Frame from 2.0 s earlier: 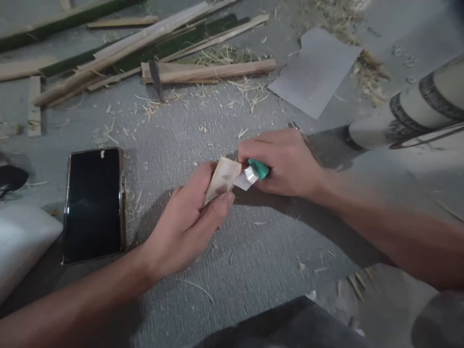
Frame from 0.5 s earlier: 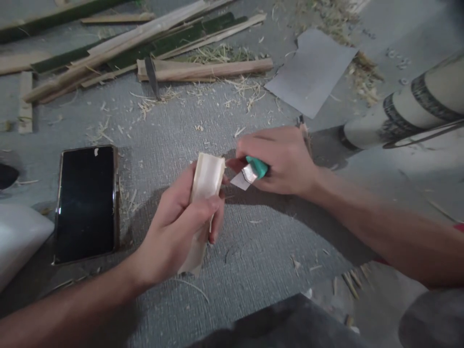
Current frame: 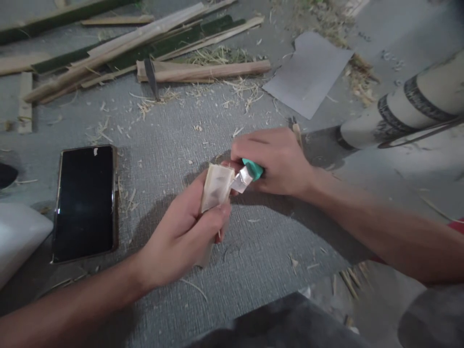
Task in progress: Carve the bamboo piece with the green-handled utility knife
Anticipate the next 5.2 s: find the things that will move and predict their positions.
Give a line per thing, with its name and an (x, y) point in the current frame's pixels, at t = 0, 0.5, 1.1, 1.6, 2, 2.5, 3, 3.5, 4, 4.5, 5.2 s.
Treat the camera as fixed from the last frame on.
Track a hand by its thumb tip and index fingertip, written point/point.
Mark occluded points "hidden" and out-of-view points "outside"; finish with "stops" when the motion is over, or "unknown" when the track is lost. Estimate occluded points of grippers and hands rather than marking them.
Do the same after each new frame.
short pale bamboo piece: (214, 205) (211, 203) (200, 209) (197, 209) (213, 203) (212, 199) (214, 200) (205, 202) (197, 209) (199, 216) (205, 207)
green-handled utility knife: (249, 172) (249, 175) (246, 167) (249, 164) (263, 155) (252, 180) (251, 182) (252, 169) (249, 166) (262, 133) (248, 172)
left hand: (233, 201)/(224, 213) (238, 198)/(225, 213) (230, 185)/(222, 202) (228, 190)/(227, 199) (236, 195)/(232, 202) (242, 196)/(230, 203) (234, 205)/(220, 217) (237, 186)/(219, 209) (230, 183)/(217, 204) (227, 194)/(225, 207) (231, 188)/(227, 201)
right hand: (227, 172)/(226, 179) (229, 162)/(229, 173) (228, 150)/(217, 169) (232, 154)/(212, 151) (237, 147)/(229, 158) (237, 171)/(215, 182) (230, 171)/(228, 180) (232, 150)/(231, 163) (232, 150)/(216, 164) (242, 124)/(231, 139) (225, 173)/(218, 183)

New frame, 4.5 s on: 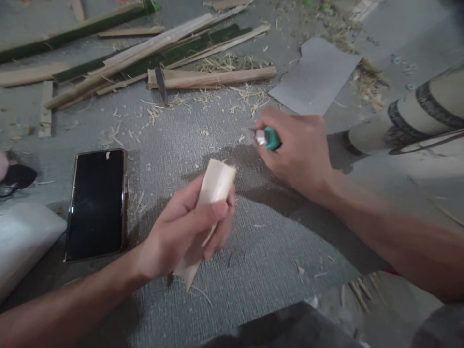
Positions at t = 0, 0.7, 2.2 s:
short pale bamboo piece: (207, 220) (212, 212) (218, 211)
green-handled utility knife: (268, 138) (255, 177) (269, 164)
left hand: (235, 199)/(232, 212) (238, 193)/(233, 206) (240, 202)/(243, 203)
right hand: (249, 130)/(237, 143) (231, 177)/(224, 188) (243, 157)/(252, 175)

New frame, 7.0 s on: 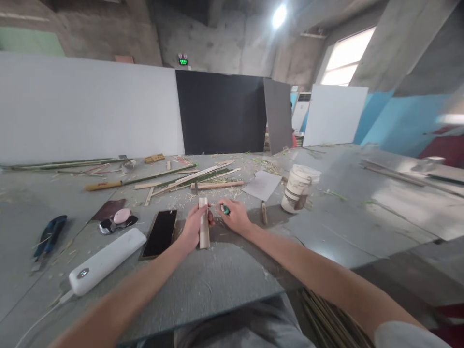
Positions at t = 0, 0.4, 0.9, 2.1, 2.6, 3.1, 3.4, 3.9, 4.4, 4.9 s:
short pale bamboo piece: (204, 222) (195, 215) (195, 207) (210, 195) (211, 190) (207, 186) (208, 201) (213, 207) stops
green-handled utility knife: (225, 209) (220, 206) (211, 196) (238, 199) (240, 196) (241, 190) (221, 189) (224, 203) (219, 202) (223, 201)
left hand: (214, 203)/(209, 208) (198, 191)/(196, 204) (194, 180)/(196, 196) (217, 187)/(212, 194) (218, 186)/(213, 183) (216, 185)/(210, 184) (219, 198)/(214, 203) (225, 209)/(215, 212) (224, 204)/(213, 209) (224, 204)/(214, 209)
right hand: (216, 206)/(219, 210) (215, 205)/(216, 208) (207, 199)/(212, 193) (210, 200)/(215, 193) (213, 199)/(218, 191) (210, 191)/(213, 183) (214, 197)/(219, 190) (222, 204)/(219, 206) (222, 207)/(217, 207) (223, 204)/(219, 206)

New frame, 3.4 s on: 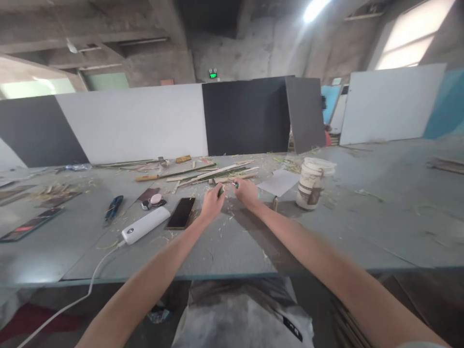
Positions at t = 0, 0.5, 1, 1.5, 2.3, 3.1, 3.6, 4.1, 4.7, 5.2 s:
short pale bamboo piece: (220, 191) (224, 196) (222, 196) (225, 196) (224, 197) (223, 197) (222, 195) (214, 196) stops
green-handled utility knife: (236, 185) (235, 196) (231, 195) (235, 194) (234, 197) (234, 198) (235, 194) (231, 198) (227, 204) (227, 205)
left hand: (230, 189)/(226, 194) (235, 199)/(225, 201) (235, 196)/(225, 200) (236, 196)/(227, 200) (235, 194)/(221, 203) (238, 191)/(222, 204) (236, 191)/(226, 201) (204, 175)/(215, 193) (197, 171)/(213, 191) (194, 174)/(213, 188)
right hand: (229, 191)/(234, 186) (233, 196)/(231, 198) (233, 199)/(229, 199) (235, 196)/(232, 198) (233, 198)/(230, 201) (233, 198)/(229, 201) (230, 194)/(228, 192) (223, 197)/(223, 195) (220, 205)/(221, 207) (224, 206)/(222, 208)

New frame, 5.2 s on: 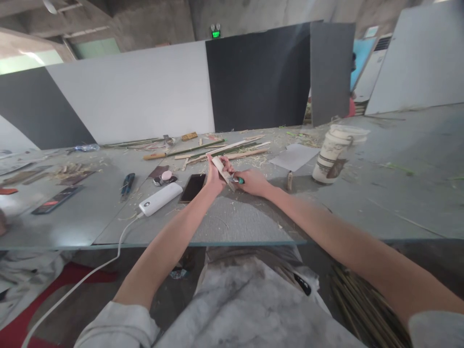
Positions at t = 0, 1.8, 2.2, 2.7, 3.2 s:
short pale bamboo piece: (223, 171) (234, 162) (232, 163) stops
green-handled utility knife: (239, 180) (246, 164) (246, 165) (242, 167) (241, 163)
left hand: (204, 149)/(225, 162) (243, 157)/(235, 167) (245, 162)/(235, 169) (242, 160)/(235, 168) (241, 157)/(237, 168)
right hand: (236, 181)/(233, 183) (240, 165)/(242, 164) stops

